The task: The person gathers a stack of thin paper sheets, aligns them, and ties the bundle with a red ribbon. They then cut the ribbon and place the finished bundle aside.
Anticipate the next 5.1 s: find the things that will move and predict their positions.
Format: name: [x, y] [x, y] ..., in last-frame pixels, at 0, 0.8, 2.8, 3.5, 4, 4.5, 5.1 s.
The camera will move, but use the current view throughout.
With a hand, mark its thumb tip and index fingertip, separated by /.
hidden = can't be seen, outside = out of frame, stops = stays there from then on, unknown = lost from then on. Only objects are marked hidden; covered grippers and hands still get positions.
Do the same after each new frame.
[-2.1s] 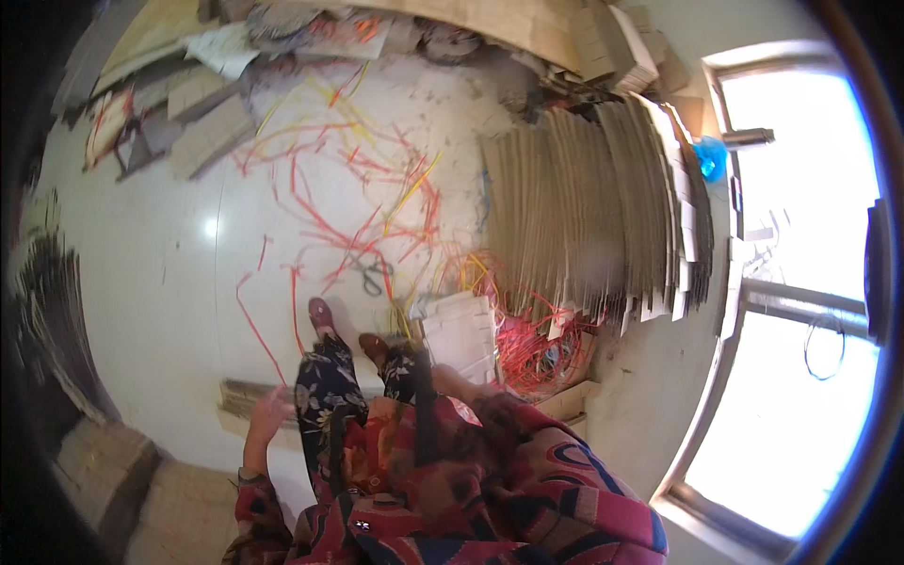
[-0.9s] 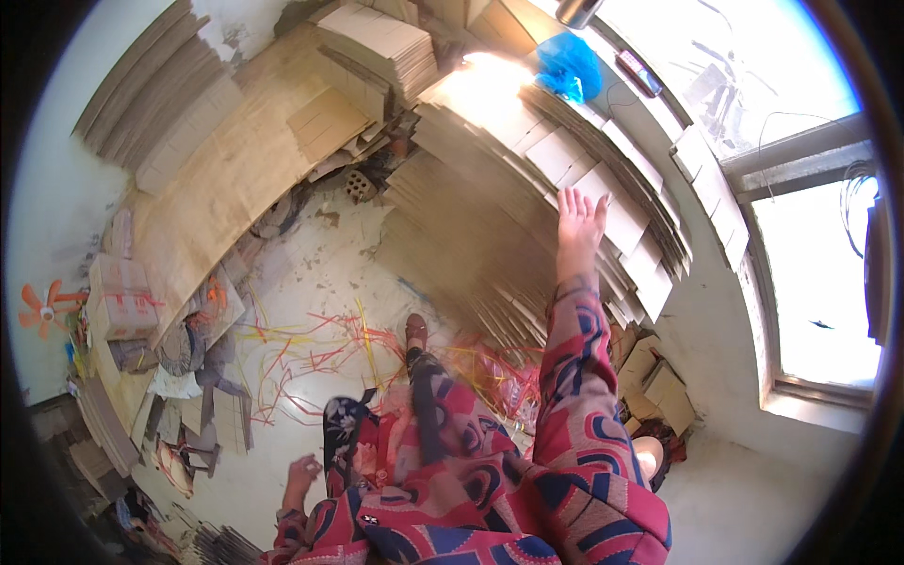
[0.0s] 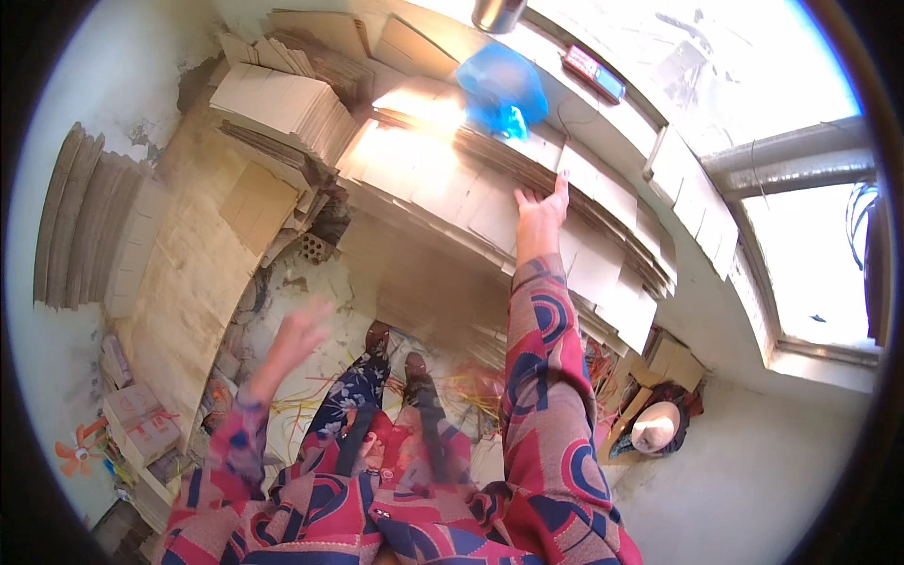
blue plastic bag: [501, 89] [507, 93] [693, 175] stops
thin batch of cardboard sheets: [544, 158] [544, 158] [551, 158] [546, 162] [540, 266] [492, 269] [522, 441]
left hand: [326, 333]/[330, 301] [507, 116]/[502, 104] [519, 146]/[532, 135] [529, 166]/[538, 158] [410, 222]/[485, 133] [350, 338]/[361, 261] [487, 491]/[500, 431]
right hand: [560, 170]/[552, 179] [537, 177]/[575, 160] [525, 218]/[548, 200] [577, 176]/[569, 178] [530, 290]/[540, 275] [529, 365]/[533, 336] [483, 495]/[501, 475]

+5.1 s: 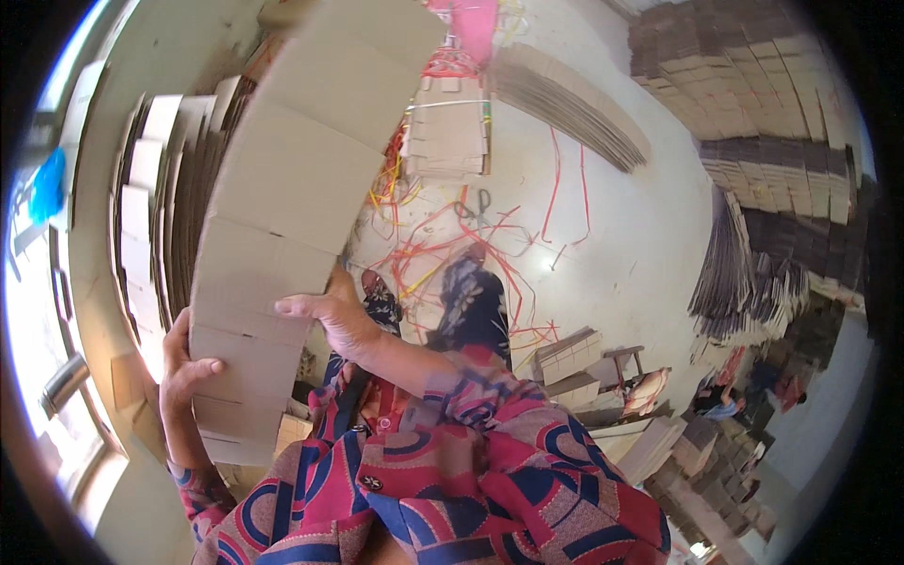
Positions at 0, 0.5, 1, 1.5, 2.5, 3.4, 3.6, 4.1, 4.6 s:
thin batch of cardboard sheets: [282, 212] [537, 195] [614, 107] [614, 88] [599, 107] hidden hidden hidden hidden
thick stack of cardboard sheets: [572, 106] [572, 106] [572, 106] [572, 106] [572, 106] [576, 112] [575, 107] [607, 113] [605, 154]
left hand: [220, 368]/[216, 308] [502, 240]/[480, 184] [575, 70]/[575, 60] [590, 49]/[593, 46] [585, 95]/[603, 90] [591, 83]/[601, 78] [593, 79]/[598, 76] [618, 84]/[625, 76] [587, 118]/[583, 113]
right hand: [289, 311]/[286, 265] [521, 238]/[511, 220] [623, 124]/[609, 119] [616, 91]/[610, 95] [596, 142]/[589, 141] [563, 130]/[559, 134] [572, 130]/[568, 127] [622, 150]/[621, 147] [642, 181]/[629, 186]

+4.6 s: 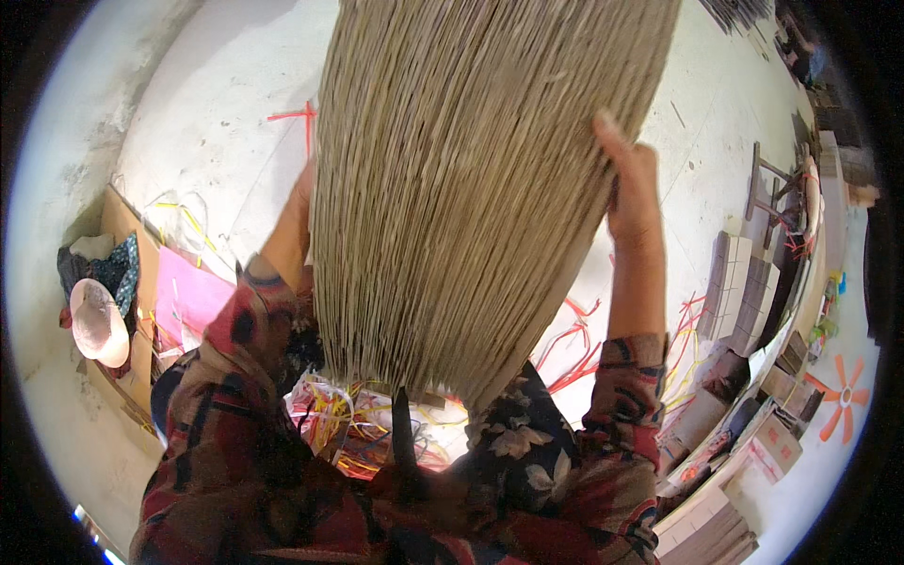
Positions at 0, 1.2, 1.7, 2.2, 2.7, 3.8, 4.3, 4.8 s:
thick stack of cardboard sheets: [466, 177] [450, 189] [460, 180] [487, 68] [511, 51] [504, 71] [504, 72] [485, 107]
left hand: [352, 164]/[344, 141] [410, 190]/[397, 161] [391, 187]/[389, 166] outside outside [372, 3]/outside [365, 14]/outside outside
right hand: [606, 119]/[583, 132] [556, 178]/[519, 173] [555, 161]/[532, 155] outside unknown

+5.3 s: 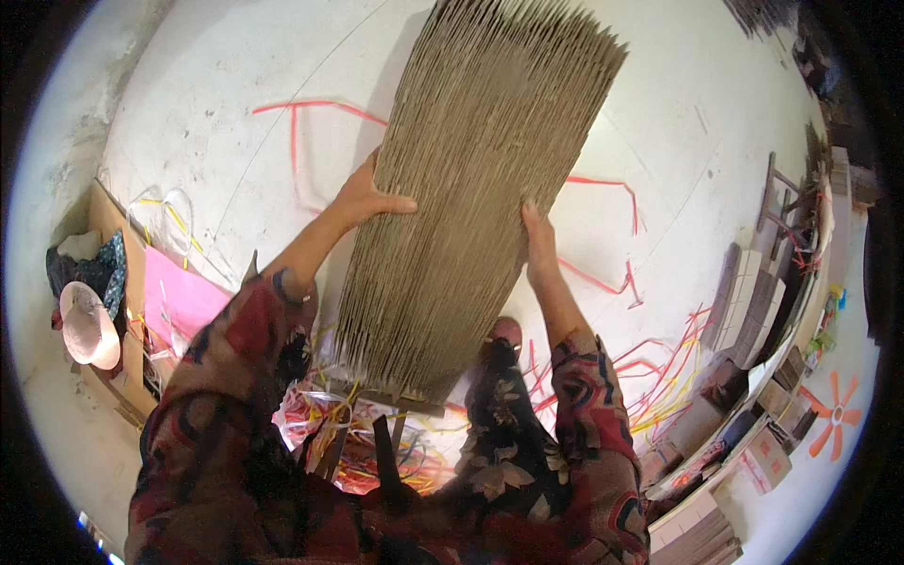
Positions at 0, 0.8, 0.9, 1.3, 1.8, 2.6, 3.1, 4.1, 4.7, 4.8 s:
thick stack of cardboard sheets: [463, 201] [469, 172] [459, 168] [459, 176] [458, 174] [454, 175] [457, 173] [451, 174] [470, 174] [467, 172]
left hand: [412, 199]/[399, 141] [410, 210]/[391, 146] [408, 208]/[390, 144] [375, 187]/[376, 161] [360, 178]/[361, 157] [355, 170]/[345, 121] [378, 165]/[370, 113] [360, 168]/[350, 119] [404, 198]/[372, 130] [416, 205]/[369, 129]
right hand: [527, 206]/[523, 198] [425, 165]/[447, 103] [404, 167]/[412, 107] unknown

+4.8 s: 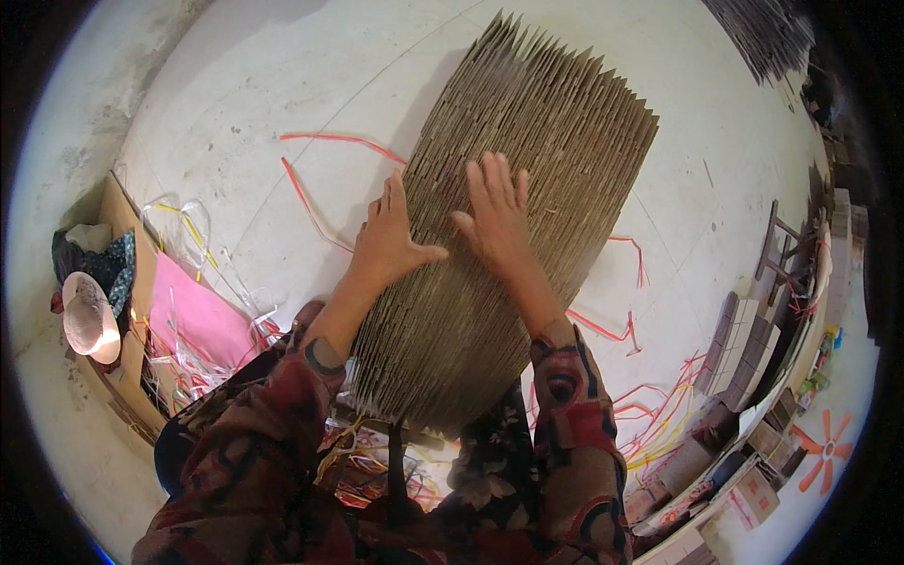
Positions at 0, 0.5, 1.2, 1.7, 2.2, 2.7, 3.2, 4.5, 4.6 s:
thick stack of cardboard sheets: [489, 226] [483, 227] [475, 224] stops
left hand: [438, 253]/[398, 174] [435, 256]/[419, 187] [433, 265]/[402, 179] [432, 265]/[401, 179] unknown
right hand: [454, 217]/[473, 169] [436, 250]/[463, 212] [500, 246]/[519, 207] [517, 248]/[523, 215] [495, 253]/[504, 214] [516, 248]/[534, 214] [520, 237]/[548, 213] [516, 248]/[526, 209] [517, 247]/[527, 208]

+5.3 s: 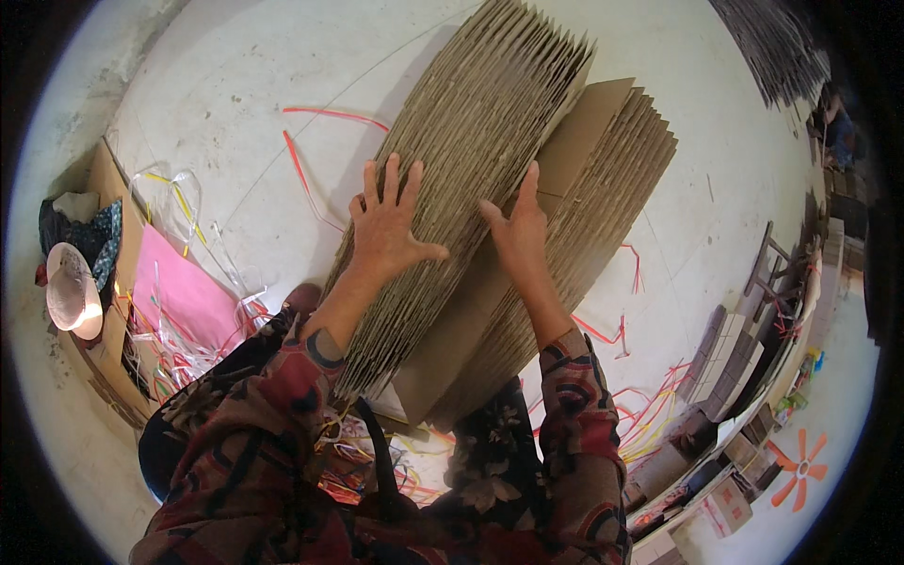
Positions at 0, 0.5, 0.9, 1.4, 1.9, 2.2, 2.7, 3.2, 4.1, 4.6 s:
thick stack of cardboard sheets: [480, 219] [476, 220] [475, 223] [480, 221] [491, 223] [489, 220] [485, 223] [478, 217] [484, 205] [488, 199]
right hand: [494, 205]/[539, 167] [500, 215]/[534, 169] [520, 220]/[564, 172] [489, 233]/[531, 186] [533, 256]/[570, 230] [529, 252]/[575, 228] [524, 258]/[590, 237] [530, 243]/[591, 221] [603, 41]/[609, 47] [665, 93]/[680, 84]

